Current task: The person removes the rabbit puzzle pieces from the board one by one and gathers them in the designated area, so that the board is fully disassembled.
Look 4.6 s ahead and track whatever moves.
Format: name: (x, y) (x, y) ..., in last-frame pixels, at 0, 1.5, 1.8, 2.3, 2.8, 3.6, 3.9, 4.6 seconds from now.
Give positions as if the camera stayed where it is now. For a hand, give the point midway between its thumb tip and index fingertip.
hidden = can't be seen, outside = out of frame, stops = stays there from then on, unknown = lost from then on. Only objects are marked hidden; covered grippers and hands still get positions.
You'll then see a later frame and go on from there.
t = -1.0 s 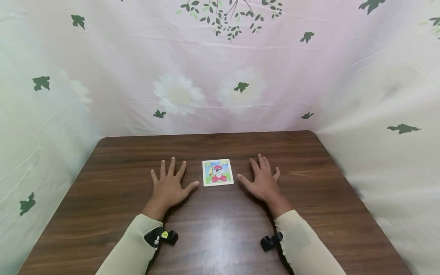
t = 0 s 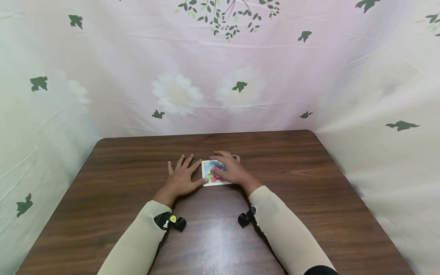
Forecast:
light blue-green corner puzzle piece: (208, 165) (207, 165) (207, 165) (207, 164) (214, 162) (233, 159) stops
right hand: (213, 164) (208, 167) (208, 167) (210, 166) (220, 163) (238, 160) (239, 163) (239, 164)

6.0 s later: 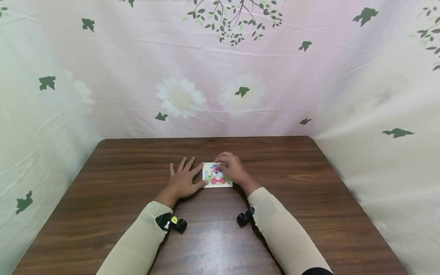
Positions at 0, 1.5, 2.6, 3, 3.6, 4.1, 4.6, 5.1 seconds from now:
blue and red edge puzzle piece: (216, 168) (216, 167) (216, 166) (216, 166) (217, 166) (216, 167) (215, 167) (228, 164)
right hand: (219, 165) (214, 170) (215, 168) (217, 166) (219, 168) (219, 167) (218, 167) (231, 164)

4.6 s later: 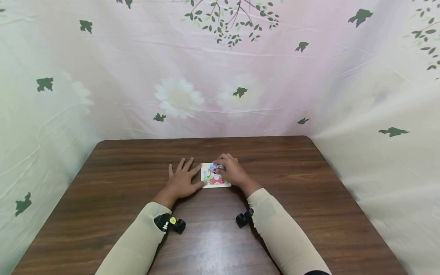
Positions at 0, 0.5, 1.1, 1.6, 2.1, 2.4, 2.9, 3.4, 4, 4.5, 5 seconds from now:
blue and red edge puzzle piece: (214, 167) (226, 165) (240, 163) stops
right hand: (216, 168) (229, 164) (244, 163) (248, 164) (248, 165) (247, 164) (238, 162) (226, 168) stops

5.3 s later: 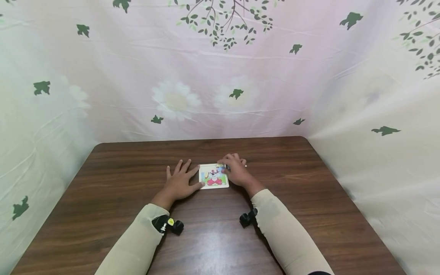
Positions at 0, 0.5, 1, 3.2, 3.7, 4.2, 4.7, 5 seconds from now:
yellow and blue corner puzzle piece: (221, 168) (222, 168) (229, 165) (250, 166) stops
right hand: (221, 168) (225, 166) (234, 165) (256, 165) (252, 163) (238, 163) (224, 165) (217, 169)

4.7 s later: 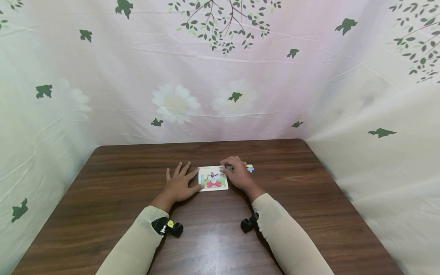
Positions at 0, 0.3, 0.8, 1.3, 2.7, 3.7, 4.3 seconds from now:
blue and green edge puzzle piece: (204, 178) (204, 178) (204, 178) (204, 178) (204, 179) (207, 177) (219, 175)
right hand: (223, 167) (216, 171) (208, 179) (208, 180) (208, 178) (212, 179) (223, 177)

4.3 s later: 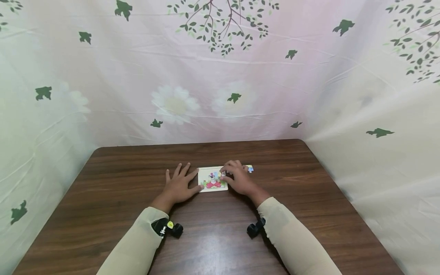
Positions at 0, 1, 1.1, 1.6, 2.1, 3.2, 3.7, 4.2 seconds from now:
blue and green edge puzzle piece: (219, 176) (235, 175) (234, 175) (231, 176) (231, 177) (230, 176) hidden hidden
right hand: (222, 177) (240, 176) (239, 177) (236, 179) (237, 180) (221, 178) (216, 179) (216, 180)

